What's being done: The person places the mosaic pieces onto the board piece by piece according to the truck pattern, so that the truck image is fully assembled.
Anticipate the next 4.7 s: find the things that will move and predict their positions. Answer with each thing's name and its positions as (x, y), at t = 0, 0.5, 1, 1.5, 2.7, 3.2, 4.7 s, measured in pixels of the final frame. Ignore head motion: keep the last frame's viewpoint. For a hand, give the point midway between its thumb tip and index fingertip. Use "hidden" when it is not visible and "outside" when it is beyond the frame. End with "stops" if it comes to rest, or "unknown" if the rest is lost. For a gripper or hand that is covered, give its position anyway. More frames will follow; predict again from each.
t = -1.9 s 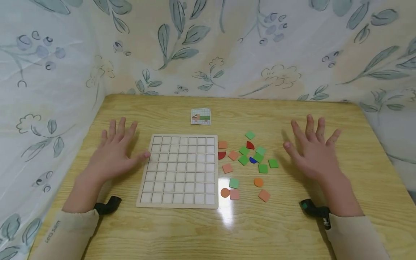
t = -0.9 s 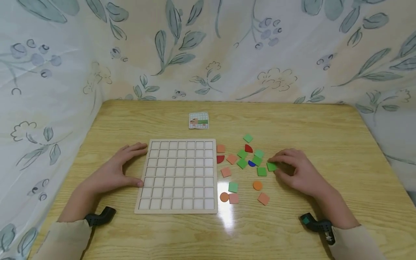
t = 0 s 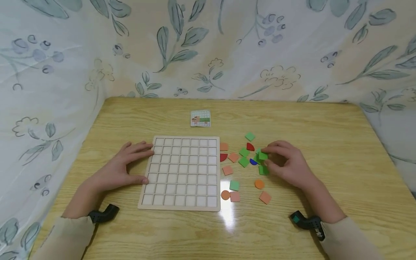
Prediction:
green square tile: (263, 156) (240, 157) (216, 164) stops
green square tile: (244, 152) (244, 152) (244, 152) (244, 152) (244, 152) (244, 152) (235, 156)
right hand: (265, 158) (242, 160) (218, 166) (215, 169) (228, 157) (246, 150) (237, 159)

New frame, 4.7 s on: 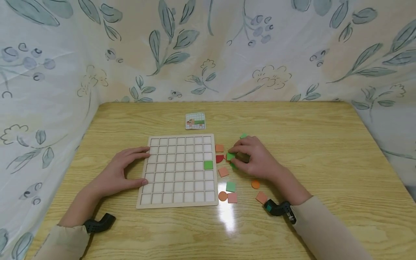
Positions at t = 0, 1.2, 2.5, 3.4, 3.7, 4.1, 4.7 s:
green square tile: (230, 156) (207, 173) stops
light green square tile: (231, 187) (231, 187) (231, 187) (231, 187) (234, 183) (240, 177) (242, 177)
right hand: (232, 159) (209, 176) (213, 174) (224, 185) (227, 185) (235, 180) (243, 180)

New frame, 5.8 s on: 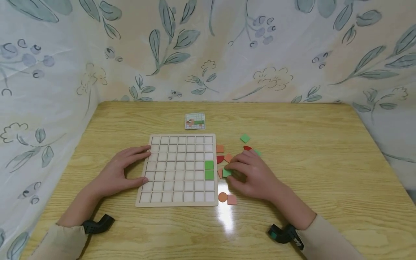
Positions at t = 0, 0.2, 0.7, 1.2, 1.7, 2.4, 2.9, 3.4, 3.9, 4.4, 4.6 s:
light green square tile: (227, 173) (222, 172) (209, 172) (199, 175) stops
right hand: (228, 174) (224, 174) (211, 174) (201, 177) (200, 177) (209, 174) (221, 168) (229, 166) (238, 166) stops

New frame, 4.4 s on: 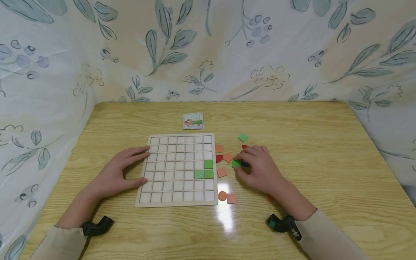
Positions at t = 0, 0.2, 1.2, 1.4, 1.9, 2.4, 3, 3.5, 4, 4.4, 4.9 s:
green square tile: (236, 164) (236, 164) (225, 162) (221, 162) (204, 163) (198, 165) stops
right hand: (237, 165) (236, 165) (224, 164) (220, 163) (204, 165) (197, 166) (198, 166) (203, 165) (215, 165) (228, 167) (250, 166)

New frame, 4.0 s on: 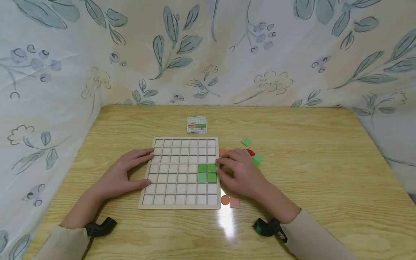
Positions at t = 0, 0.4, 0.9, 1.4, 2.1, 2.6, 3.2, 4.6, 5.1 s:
green square tile: (257, 173) (257, 173) (257, 173) (256, 173) (254, 173) (246, 169) (232, 169) (194, 176) (193, 177)
right hand: (218, 168) (231, 170) (253, 170) (258, 176) (256, 176) (247, 171) (232, 172) (193, 178) (193, 180)

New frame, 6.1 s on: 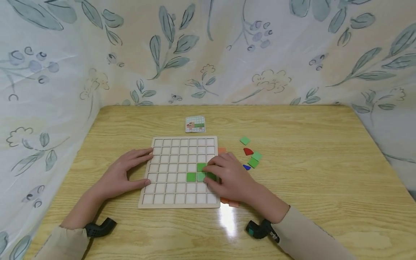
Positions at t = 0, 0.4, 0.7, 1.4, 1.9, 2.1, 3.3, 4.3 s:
green square tile: (253, 162) (253, 162) (253, 163) (255, 165) (261, 165) (264, 165) (257, 163) (230, 164)
right hand: (205, 177) (210, 174) (220, 171) (250, 167) (263, 170) (265, 169) (260, 165) (232, 166)

